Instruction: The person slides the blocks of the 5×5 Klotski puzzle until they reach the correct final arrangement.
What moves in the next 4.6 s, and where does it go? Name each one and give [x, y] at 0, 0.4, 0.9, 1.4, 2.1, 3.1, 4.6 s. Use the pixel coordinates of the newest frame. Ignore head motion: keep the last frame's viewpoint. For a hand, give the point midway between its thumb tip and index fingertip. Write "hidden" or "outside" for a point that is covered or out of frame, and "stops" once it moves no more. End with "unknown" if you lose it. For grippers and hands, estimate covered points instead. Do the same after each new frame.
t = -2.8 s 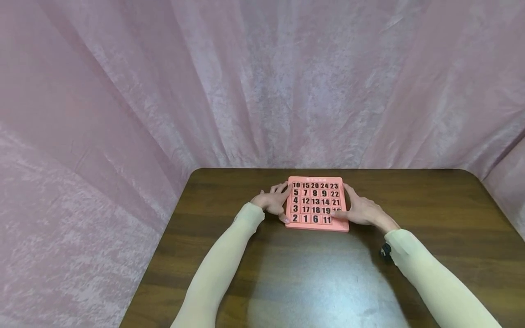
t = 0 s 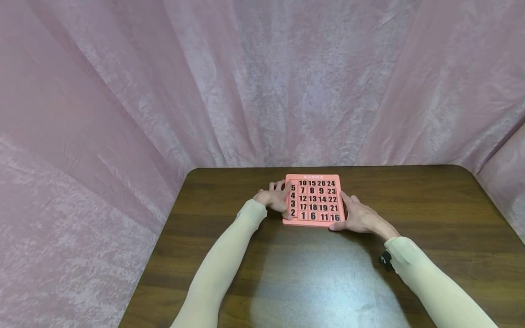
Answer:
pink tile 16: [336, 218] [336, 218] [336, 218] [326, 217] stops
right hand: [331, 208] [331, 208] [331, 207] [332, 205] [330, 197] [329, 202] [331, 208]

